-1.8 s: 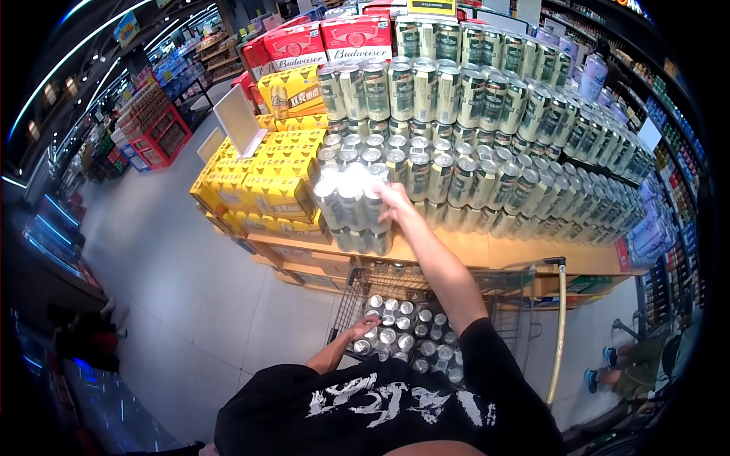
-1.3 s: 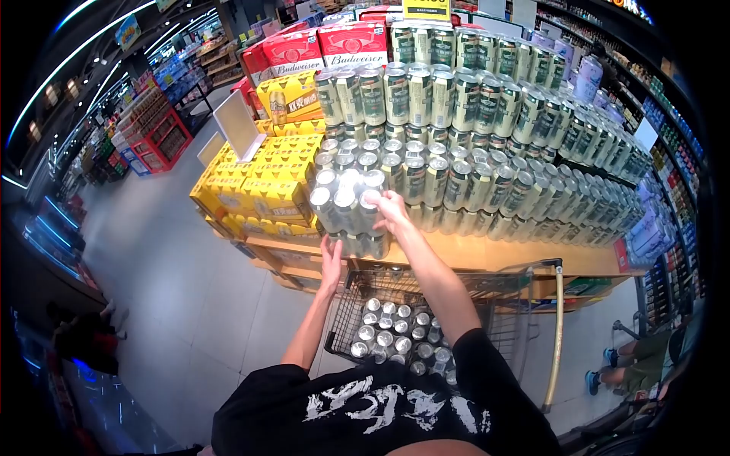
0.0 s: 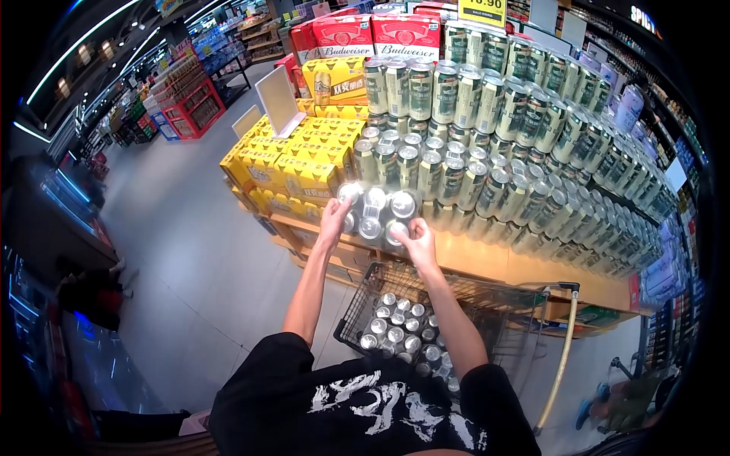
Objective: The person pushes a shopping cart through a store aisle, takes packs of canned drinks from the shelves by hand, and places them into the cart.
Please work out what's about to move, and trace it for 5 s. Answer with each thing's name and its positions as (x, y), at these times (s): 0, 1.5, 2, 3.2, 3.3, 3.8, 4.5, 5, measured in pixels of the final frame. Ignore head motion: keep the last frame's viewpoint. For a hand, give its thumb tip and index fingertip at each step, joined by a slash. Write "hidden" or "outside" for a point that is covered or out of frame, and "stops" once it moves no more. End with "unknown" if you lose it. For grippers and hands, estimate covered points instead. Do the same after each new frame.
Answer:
six-pack of pale green cans: (375, 214) (408, 310) (413, 313) (417, 314) (417, 314) (410, 310) stops
six-pack of pale green cans: (376, 244) (376, 244) (376, 244) (376, 244) (376, 244) (376, 244) (385, 215) (403, 211)
left hand: (347, 203)/(346, 206) (396, 295)/(389, 305) (400, 302)/(391, 305) (400, 307)/(394, 307) (400, 306)/(396, 307) (397, 307)/(392, 302) (370, 253)/(361, 242) (363, 210)/(361, 211)
right hand: (395, 233)/(410, 230) (415, 323)/(424, 328) (422, 327)/(429, 329) (428, 329)/(434, 331) (429, 328)/(435, 330) (455, 321)/(462, 317) (401, 220)/(418, 224) (402, 222)/(410, 219)

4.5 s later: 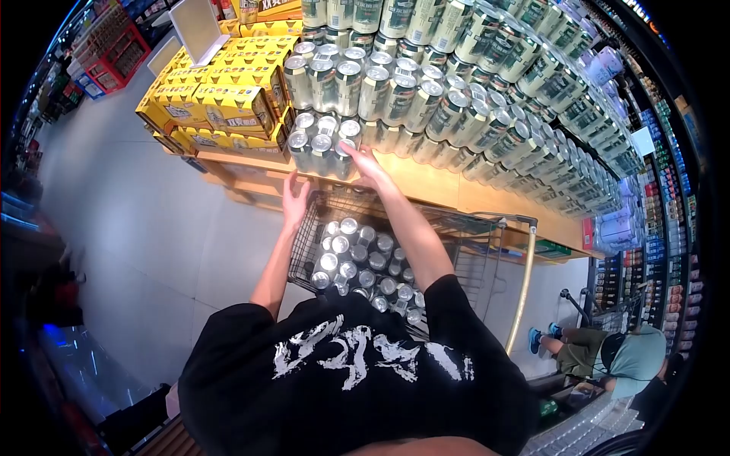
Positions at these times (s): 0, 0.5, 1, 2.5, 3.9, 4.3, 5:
six-pack of pale green cans: (324, 142) (320, 139) (314, 155) (420, 271) (404, 284) stops
left hand: (308, 184)/(296, 171) (297, 135)/(295, 136) (292, 148)/(298, 148) (395, 263)/(394, 259) (335, 281)/(338, 260) (304, 299)/(307, 283) (318, 315)/(315, 288)
right hand: (342, 145)/(360, 147) (342, 147)/(352, 142) (340, 177)/(354, 168) (439, 276)/(442, 287) (423, 300)/(447, 289) (502, 315)/(512, 318) (506, 315)/(506, 322)

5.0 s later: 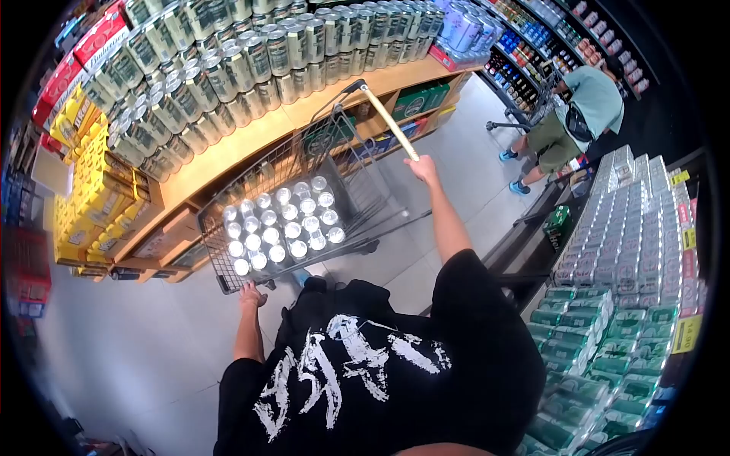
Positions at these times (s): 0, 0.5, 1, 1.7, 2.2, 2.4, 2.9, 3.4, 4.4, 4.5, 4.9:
wire shopping cart: (308, 203) (317, 214) (318, 228) (322, 235) (323, 236) (326, 239) (337, 250) (336, 248) (317, 238) (315, 237) (308, 230)
left hand: (268, 296)/(251, 279) (267, 306)/(253, 288) (264, 315)/(259, 310) (277, 307)/(257, 305) (280, 311)/(259, 302) (282, 313)/(259, 302) (292, 319)/(266, 304) (296, 317)/(267, 303) (292, 306)/(267, 303) (290, 305)/(267, 303) (293, 308)/(273, 298)
right hand: (404, 162)/(414, 167) (413, 179)/(418, 181) (413, 188)/(416, 191) (415, 198)/(426, 203) (421, 209)/(431, 217) (426, 217)/(436, 227) (443, 246)/(448, 254) (448, 247)/(453, 254) (431, 207)/(436, 215) (428, 205)/(434, 212) (423, 197)/(427, 204)

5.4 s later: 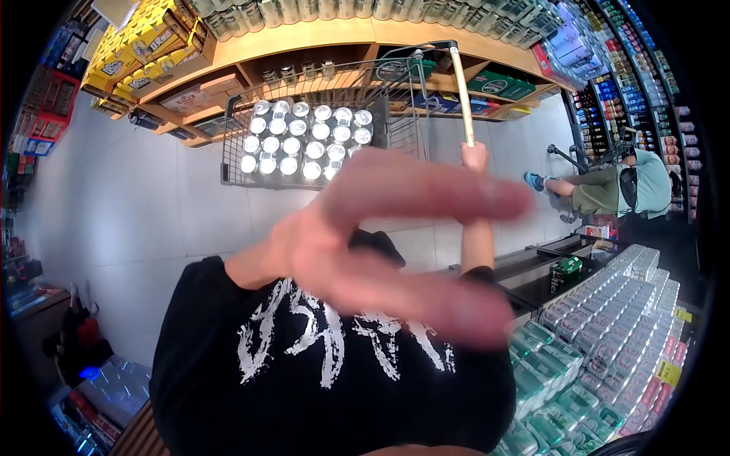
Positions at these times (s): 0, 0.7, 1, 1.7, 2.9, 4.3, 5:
wire shopping cart: (340, 123) (345, 124) (341, 128) (358, 132) (339, 126) stops
six-pack of pale green cans: (269, 154) (269, 154) (269, 154) (269, 154) (273, 150) (251, 145) (252, 61)
left hand: (431, 267)/(477, 254) (530, 366)/(554, 383) (510, 363)/(529, 381) (248, 105)/(249, 79) (257, 152)/(257, 156) (235, 153)/(229, 157) (229, 73)/(223, 78)
right hand: (466, 143)/(466, 150) (468, 144)/(465, 147) (466, 145)/(463, 150) (471, 151)/(473, 156) (296, 154)/(301, 143) (274, 146)/(292, 144) (279, 65)/(293, 58)

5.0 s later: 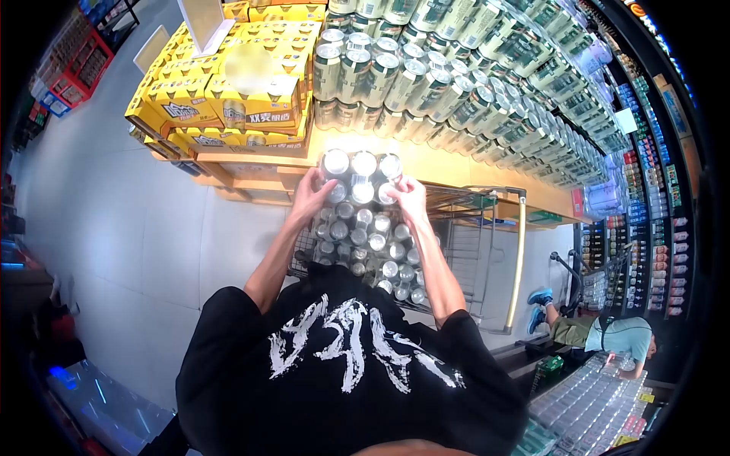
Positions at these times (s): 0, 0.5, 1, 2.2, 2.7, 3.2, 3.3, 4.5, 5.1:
six-pack of pale green cans: (343, 221) (343, 221) (343, 221) (343, 221) (360, 228) (357, 237) (357, 236) (356, 109) (355, 98)
six-pack of pale green cans: (362, 178) (354, 145) (353, 137) (347, 157) stops
left hand: (334, 182)/(323, 182) (326, 148)/(316, 150) (325, 139)/(331, 136) (317, 186)/(316, 184) (341, 222)/(336, 221) (340, 232)/(329, 232) (342, 233)/(330, 231) (326, 119)/(311, 105) (322, 108)/(312, 108)
right hand: (386, 192)/(404, 192) (380, 160)/(399, 158) (381, 144)/(393, 141) (388, 197)/(388, 197) (370, 235)/(387, 224) (369, 244)/(379, 238) (369, 245)/(378, 238) (381, 120)/(402, 107) (381, 88)/(400, 87)

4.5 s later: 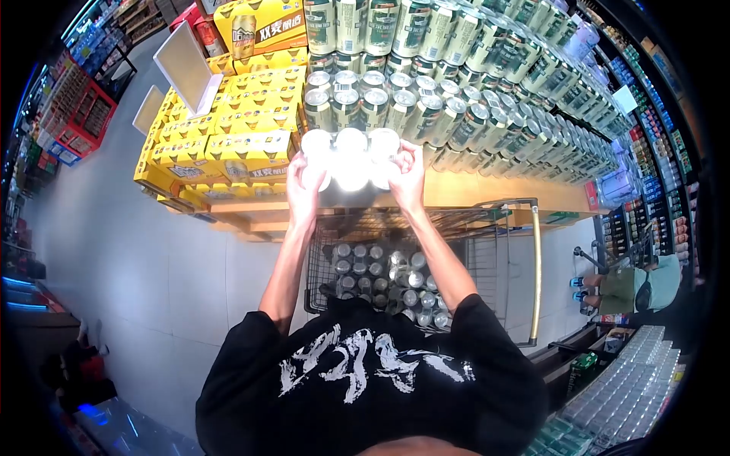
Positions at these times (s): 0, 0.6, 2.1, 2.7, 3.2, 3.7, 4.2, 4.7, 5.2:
wire shopping cart: (420, 271) (420, 271) (425, 278) (435, 282) (438, 286) (440, 287) (454, 293) (443, 288) (443, 288)
six-pack of pale green cans: (350, 160) (347, 146) (374, 174) stops
left hand: (324, 170)/(308, 156) (319, 159)/(311, 156) (583, 440)/outside (582, 446)/outside outside outside (535, 359)/(554, 362) (408, 318)/(399, 311) (410, 317)/(398, 321)
right hand: (378, 163)/(398, 146) (374, 128)/(394, 122) (531, 291)/(533, 295) (536, 297)/(539, 297) (538, 298)/(540, 298) (539, 296)/(541, 298) (541, 288)/(543, 290) (492, 302)/(494, 296) (441, 318)/(449, 308)

